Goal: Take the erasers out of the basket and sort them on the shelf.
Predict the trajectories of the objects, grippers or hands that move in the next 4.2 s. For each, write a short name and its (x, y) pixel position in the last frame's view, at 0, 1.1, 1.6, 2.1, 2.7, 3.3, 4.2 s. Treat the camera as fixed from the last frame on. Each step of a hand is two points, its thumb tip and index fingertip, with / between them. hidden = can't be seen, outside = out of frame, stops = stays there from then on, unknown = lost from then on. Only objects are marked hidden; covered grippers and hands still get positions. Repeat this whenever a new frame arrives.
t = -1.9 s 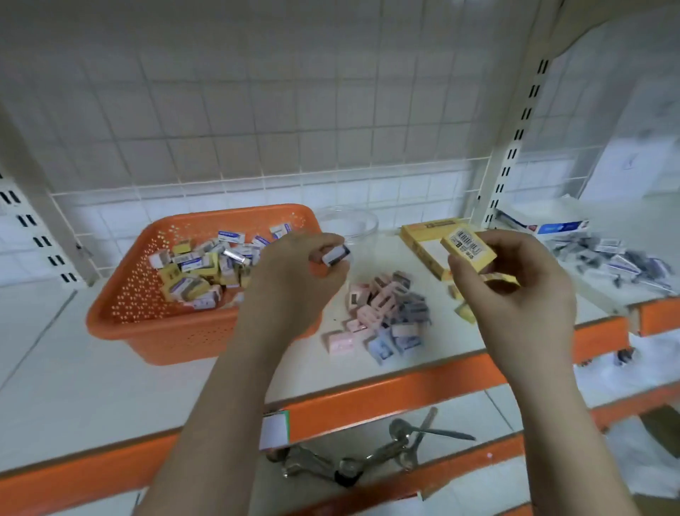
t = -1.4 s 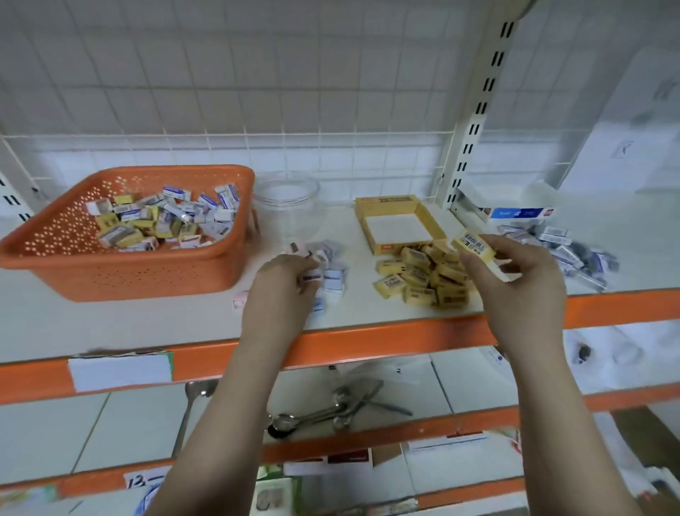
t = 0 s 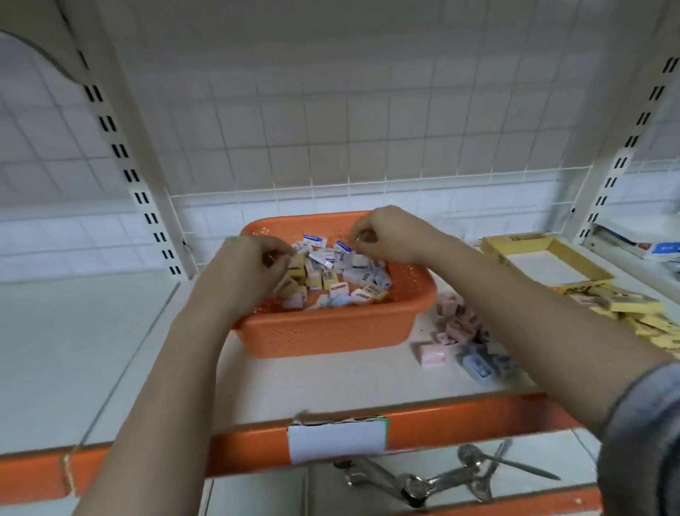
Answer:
small white eraser: hidden (382, 253) (406, 243) (527, 244) (485, 309) hidden hidden
white eraser with blue-striped sleeve: hidden hidden (304, 250) (399, 256) (484, 313) outside hidden
left hand: (284, 255)/(294, 251) (290, 292)/(293, 265) (297, 248)/(309, 247) (393, 259)/(410, 236) (481, 315)/(480, 295) outside outside
right hand: (359, 241)/(351, 244) (376, 269)/(367, 237) (399, 255)/(402, 223) (525, 247)/(521, 235) (489, 302)/(486, 305) outside outside

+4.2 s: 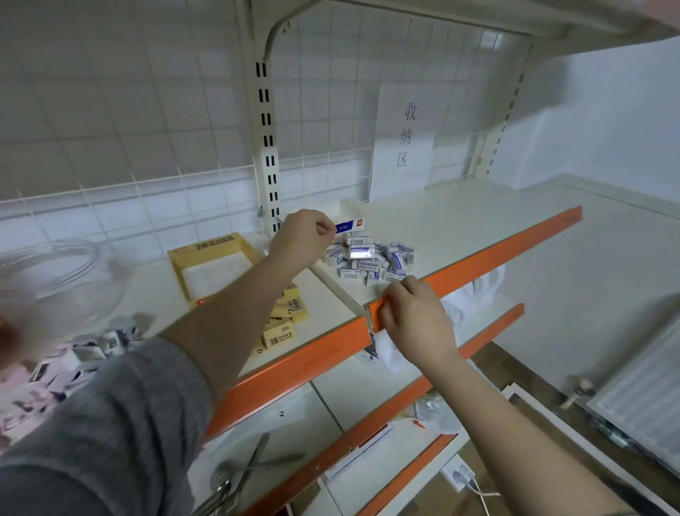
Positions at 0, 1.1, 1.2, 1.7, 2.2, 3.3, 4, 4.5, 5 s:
white eraser with blue-striped sleeve: hidden hidden hidden outside outside (5, 330) (390, 248) hidden hidden
white eraser with blue-striped sleeve: hidden hidden hidden hidden hidden outside (278, 313) (321, 222) (335, 236)
left hand: (329, 231)/(336, 233) outside outside outside outside outside (278, 286)/(285, 280) (333, 220)/(333, 215) (332, 238)/(339, 231)
right hand: (390, 301)/(392, 307) outside outside outside outside (24, 326)/outside (389, 236)/(393, 231) (404, 256)/(397, 254) (391, 288)/(387, 275)

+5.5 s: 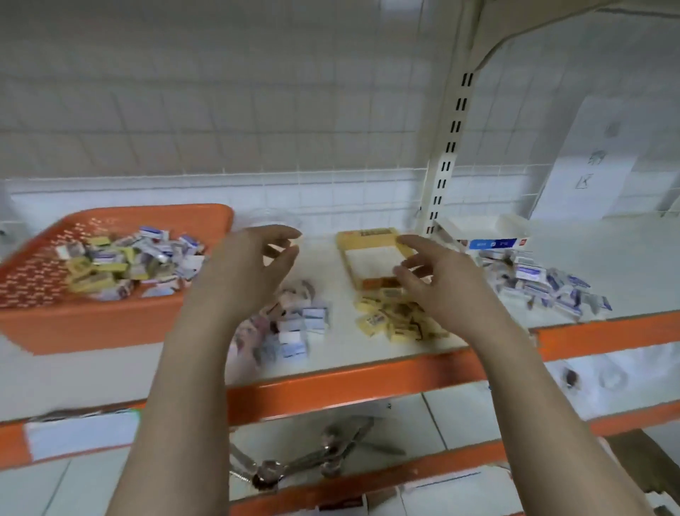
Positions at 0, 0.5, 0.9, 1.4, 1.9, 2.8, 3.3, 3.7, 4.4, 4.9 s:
small white eraser: hidden hidden hidden (155, 233) (155, 249) (319, 271) (315, 349) hidden hidden (314, 350)
yellow 2B eraser: hidden (73, 238) (73, 238) (91, 232) (108, 226) (186, 254) (238, 327) (350, 287) (423, 275) hidden
left hand: (294, 243)/(303, 229) (72, 278)/(79, 244) (69, 272)/(80, 244) (110, 249)/(129, 231) (100, 228)/(122, 221) (195, 252)/(203, 234) (234, 327)/(242, 302) (347, 282)/(362, 261) (432, 271)/(431, 272) (247, 234)/(258, 229)
right hand: (393, 267)/(391, 233) (150, 249)/(150, 229) (189, 261)/(186, 250) (152, 241)/(148, 218) (150, 257)/(149, 234) (310, 280)/(322, 250) (318, 357)/(316, 330) (463, 327)/(462, 303) (529, 345)/(522, 334) (380, 259)/(379, 247)

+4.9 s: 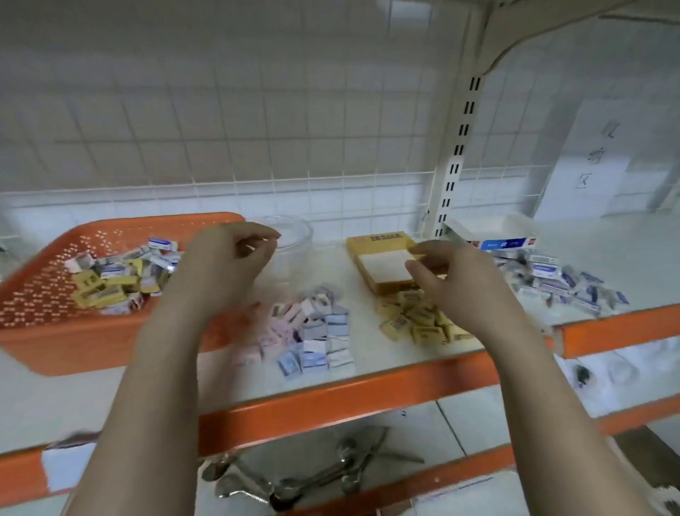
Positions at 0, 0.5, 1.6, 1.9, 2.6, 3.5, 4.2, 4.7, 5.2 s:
small white eraser: hidden hidden (171, 255) (193, 252) (335, 298) hidden hidden hidden hidden
yellow 2B eraser: hidden hidden hidden (113, 257) (221, 282) (511, 256) (453, 288) hidden hidden
left hand: (271, 240)/(281, 235) (85, 263)/(103, 256) (115, 303)/(121, 272) (115, 266)/(120, 245) (224, 287)/(227, 258) (513, 263)/(515, 250) (460, 287)/(459, 276) (351, 248)/(359, 238) (104, 257)/(123, 251)
right hand: (408, 261)/(404, 249) (189, 259)/(190, 254) (162, 265)/(163, 239) (186, 265)/(186, 234) (334, 307)/(332, 280) (558, 340)/(543, 328) (562, 334)/(546, 318) (465, 270)/(454, 263) (192, 220)/(195, 223)

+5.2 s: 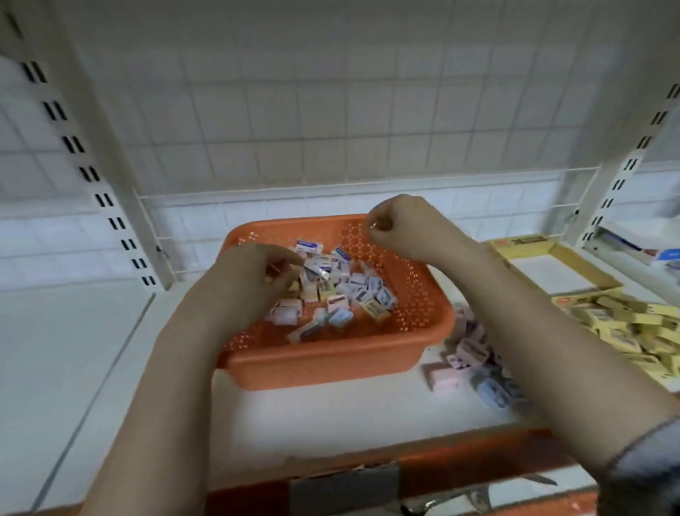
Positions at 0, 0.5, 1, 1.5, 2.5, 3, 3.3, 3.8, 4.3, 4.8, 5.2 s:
white eraser with blue-striped sleeve: hidden (342, 256) (388, 225) (416, 254) outside outside hidden hidden hidden hidden hidden
left hand: (295, 267)/(305, 260) (268, 265)/(280, 257) (303, 260)/(310, 251) (313, 234)/(315, 243) outside outside outside outside outside (316, 280)/(332, 271) (283, 281)/(296, 272)
right hand: (368, 227)/(363, 229) (356, 261)/(361, 261) (390, 222)/(381, 213) (424, 254)/(414, 238) outside outside outside outside outside (433, 216)/(420, 218) (367, 279)/(367, 264)

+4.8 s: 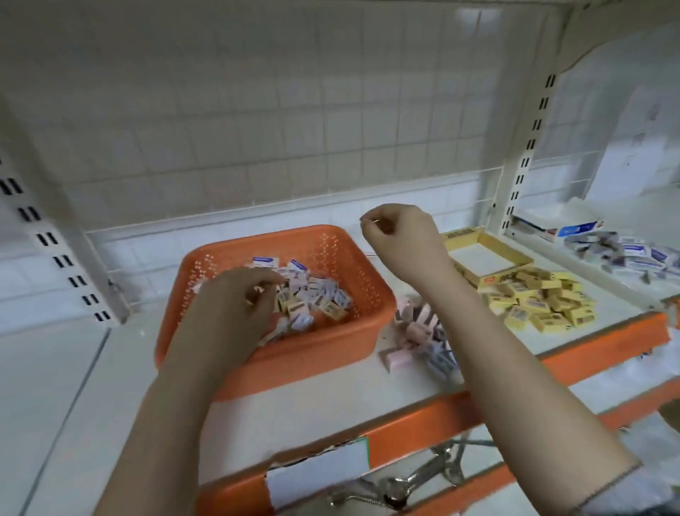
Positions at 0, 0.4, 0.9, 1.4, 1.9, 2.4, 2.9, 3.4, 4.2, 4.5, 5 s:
small light blue eraser: hidden hidden hidden (355, 264) (431, 288) (423, 305) hidden hidden hidden hidden hidden
white eraser with blue-striped sleeve: hidden hidden (271, 278) (270, 289) (287, 257) (328, 289) (526, 270) (647, 242) (657, 239) (657, 239) hidden
left hand: (271, 287)/(286, 278) (241, 293)/(253, 284) (238, 278)/(252, 273) (267, 304)/(282, 291) (292, 255)/(299, 253) (346, 294)/(351, 272) (558, 271)/(545, 257) (671, 249)/(656, 243) (640, 231)/(639, 232) (588, 249)/(595, 249) (295, 285)/(308, 280)
right hand: (368, 220)/(358, 223) (323, 284)/(321, 271) (313, 272)/(311, 257) (349, 265)/(345, 261) (420, 287)/(420, 270) (425, 307)/(424, 290) (646, 318)/(633, 306) outside/(653, 324) outside outside/(663, 295) (414, 257)/(405, 247)

